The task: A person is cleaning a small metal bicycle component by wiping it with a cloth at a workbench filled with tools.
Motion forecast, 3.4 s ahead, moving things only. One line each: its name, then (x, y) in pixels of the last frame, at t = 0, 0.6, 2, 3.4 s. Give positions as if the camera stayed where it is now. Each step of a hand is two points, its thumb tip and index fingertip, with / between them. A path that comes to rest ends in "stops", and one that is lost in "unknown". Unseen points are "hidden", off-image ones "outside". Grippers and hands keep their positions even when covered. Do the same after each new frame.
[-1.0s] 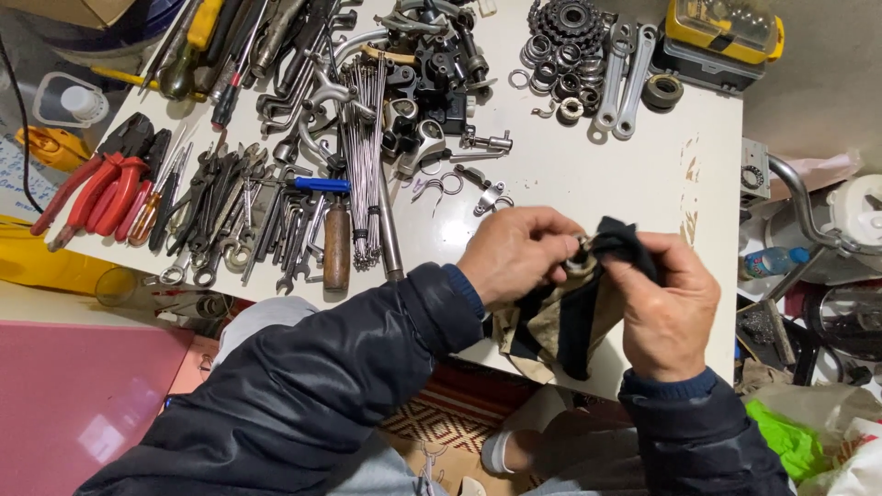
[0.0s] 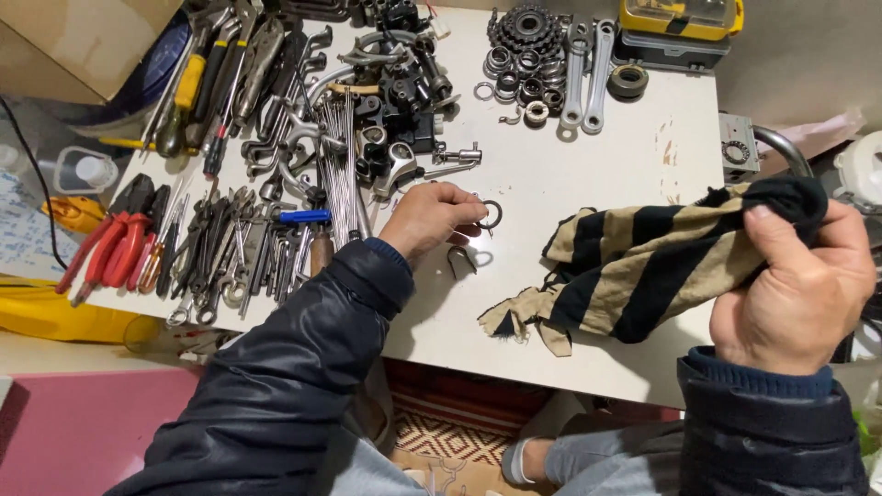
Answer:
black and beige striped cloth: (664, 265) (655, 240) (630, 233) (605, 274)
small metal ring: (489, 214) (476, 78) hidden hidden
left hand: (481, 212)/(480, 215) (472, 92)/(467, 94) (459, 48)/(463, 54) (434, 230)/(430, 251)
right hand: (765, 217)/(793, 202) (744, 195)/(777, 171) (692, 203)/(725, 178) (660, 251)/(670, 228)

